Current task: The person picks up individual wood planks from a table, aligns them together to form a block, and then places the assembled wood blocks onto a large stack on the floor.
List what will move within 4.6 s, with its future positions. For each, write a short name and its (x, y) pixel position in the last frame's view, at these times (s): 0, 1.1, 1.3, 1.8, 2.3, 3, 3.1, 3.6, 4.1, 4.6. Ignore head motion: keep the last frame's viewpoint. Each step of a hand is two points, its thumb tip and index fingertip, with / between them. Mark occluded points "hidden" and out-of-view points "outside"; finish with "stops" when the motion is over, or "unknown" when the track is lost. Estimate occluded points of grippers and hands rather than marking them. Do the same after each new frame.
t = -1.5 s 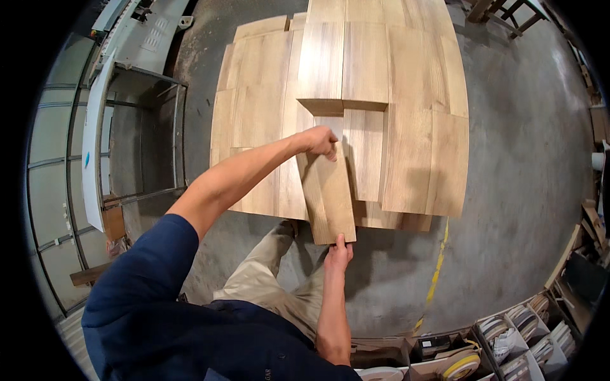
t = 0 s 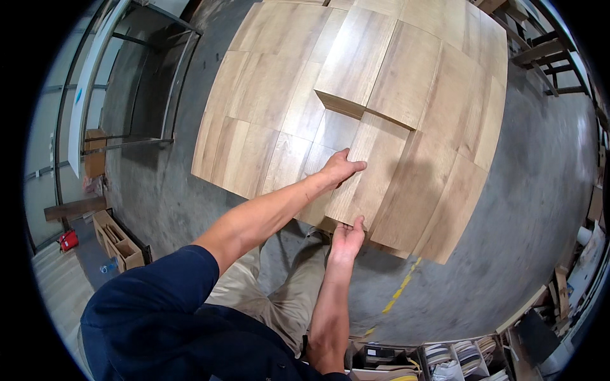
black smartphone: hidden hidden hidden hidden hidden hidden hidden hidden (95, 95) (84, 84)
left hand: (365, 164)/(361, 157) (239, 250)/(239, 254) (227, 278)/(229, 280) (197, 283)/(201, 280) (171, 233)/(175, 226) (133, 166)/(138, 161) (133, 159)/(138, 154) (128, 139)/(133, 135) (90, 101)/(91, 100) (79, 99)/(80, 95)
right hand: (364, 217)/(359, 210) (324, 243)/(320, 246) (325, 256)/(323, 260) (235, 208)/(239, 209) (212, 186)/(214, 187) (180, 111)/(180, 113) (177, 100)/(177, 103) (161, 74)/(164, 77) (125, 72)/(129, 74) (109, 80)/(105, 90)

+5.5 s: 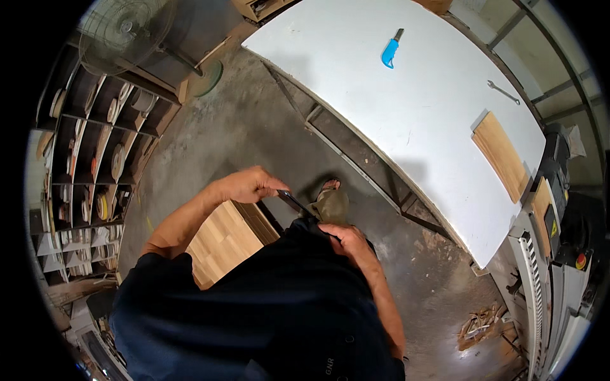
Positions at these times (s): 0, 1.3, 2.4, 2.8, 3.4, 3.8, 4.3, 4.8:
small stack of wood planks: (498, 158) (496, 155) (493, 159) (495, 154) (489, 162) (489, 163) (489, 164) (484, 162)
wood plank: (543, 217) (543, 217) (543, 217) (544, 205) (510, 154) (514, 156) stops
left hand: (270, 191)/(289, 189) (454, 146)/(464, 131) (453, 146)/(463, 129) (490, 180)/(496, 168) (465, 133)/(466, 123) (455, 146)/(465, 125) (458, 146)/(468, 125) (457, 134)/(457, 121)
right hand: (332, 241)/(322, 228) (501, 202)/(511, 202) (508, 204)/(506, 205) (515, 199)/(511, 198) (502, 201)/(494, 202) (497, 206)/(502, 202) (497, 210)/(497, 207) (495, 202)/(490, 204)

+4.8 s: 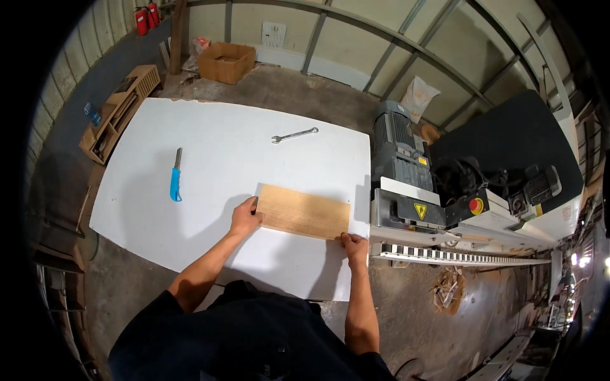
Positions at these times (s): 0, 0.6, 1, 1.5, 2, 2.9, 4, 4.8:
blue-handled knife: (175, 176) (175, 176) (175, 176) (175, 176) (175, 176) (175, 176) (172, 171) (210, 325)
wood plank: hidden hidden (437, 229) (405, 211) (349, 218) (301, 213) (226, 256) (192, 266)
left hand: (261, 214)/(258, 201) (258, 216)/(259, 203) (256, 216)/(256, 203) (251, 208)/(246, 194) (308, 228)/(310, 215) (263, 223)/(255, 200) (184, 181)/(177, 180) (217, 314)/(212, 307)
right hand: (343, 234)/(341, 238) (340, 234)/(340, 237) (343, 236)/(342, 235) (383, 214)/(373, 216) (324, 230)/(318, 229) (345, 240)/(341, 248) (259, 294)/(260, 299) (213, 266)/(200, 245)

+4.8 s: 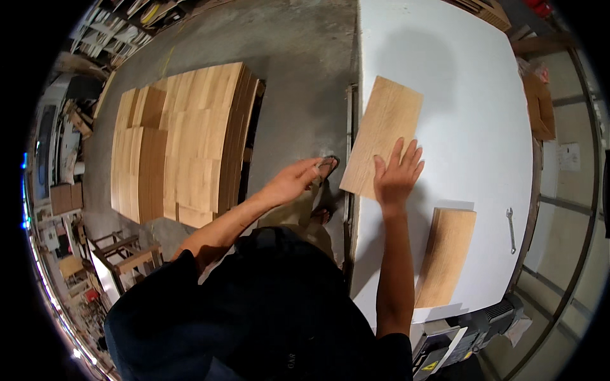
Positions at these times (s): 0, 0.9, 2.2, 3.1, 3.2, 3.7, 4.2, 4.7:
blue-handled knife: (310, 175) (319, 204) (319, 202) (322, 190) (321, 193) (330, 166) (334, 107) (329, 132)
left hand: (317, 171)/(323, 160) (331, 206)/(337, 185) (332, 202)/(338, 181) (333, 189)/(342, 169) (332, 194)/(341, 174) (344, 166)/(349, 146) (342, 111)/(349, 90) (341, 141)/(365, 135)

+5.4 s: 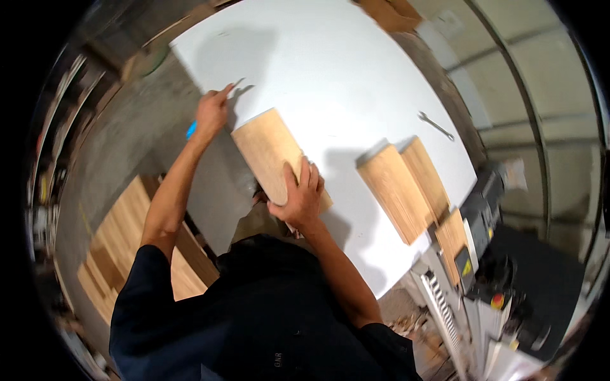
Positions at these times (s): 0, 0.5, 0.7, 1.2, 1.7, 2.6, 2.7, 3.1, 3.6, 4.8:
blue-handled knife: (214, 108) (242, 100) stops
small stack of wood planks: (392, 195) (392, 195) (392, 195) (392, 195) (395, 203) (394, 206) (398, 203) (397, 200) (394, 206) (474, 248)
wood plank: (279, 162) (391, 191) (400, 195) (399, 190) hidden hidden hidden hidden hidden hidden
wood plank: (426, 176) (426, 176) (426, 176) (426, 176) (426, 176) (415, 190) (399, 196) (391, 190) (380, 187) (378, 158)
wood plank: (454, 245) (454, 245) (454, 245) (449, 242) (407, 202) (391, 206) hidden hidden hidden hidden
wood plank: hidden hidden hidden hidden hidden hidden hidden (461, 291) (461, 265) (415, 220)
left hand: (225, 100)/(232, 86) (309, 129)/(312, 110) (354, 158)/(360, 141) (421, 212)/(423, 199) (373, 161)/(379, 150) (396, 160)/(387, 148) (377, 161)/(371, 143) (375, 157)/(364, 156) (364, 144)/(360, 126) (374, 186)/(376, 185)
right hand: (274, 203)/(290, 163) (378, 236)/(397, 202) (389, 231)/(406, 208) (430, 233)/(426, 230) (425, 242)/(420, 237) (427, 235)/(432, 234) (414, 235)/(422, 236) (407, 227)/(407, 223) (442, 251)/(429, 243) (409, 251)/(405, 252)

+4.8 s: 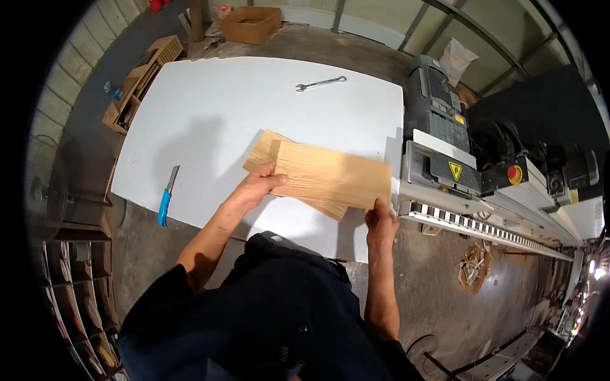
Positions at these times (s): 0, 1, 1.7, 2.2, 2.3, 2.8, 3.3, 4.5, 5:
wood plank: (332, 176) (313, 172) (307, 170) stops
wood plank: hidden hidden hidden hidden hidden hidden hidden (429, 166) (365, 185)
left hand: (287, 178)/(292, 175) (271, 170)/(271, 165) (299, 219)/(328, 192) unknown
right hand: (379, 200)/(377, 204) (367, 199)/(366, 197) (379, 213)/(375, 213) (377, 222)/(373, 222) (376, 221)/(372, 221) (377, 222)/(371, 221) (379, 200)/(377, 198) (413, 169)/(398, 168) (346, 210)/(340, 206)

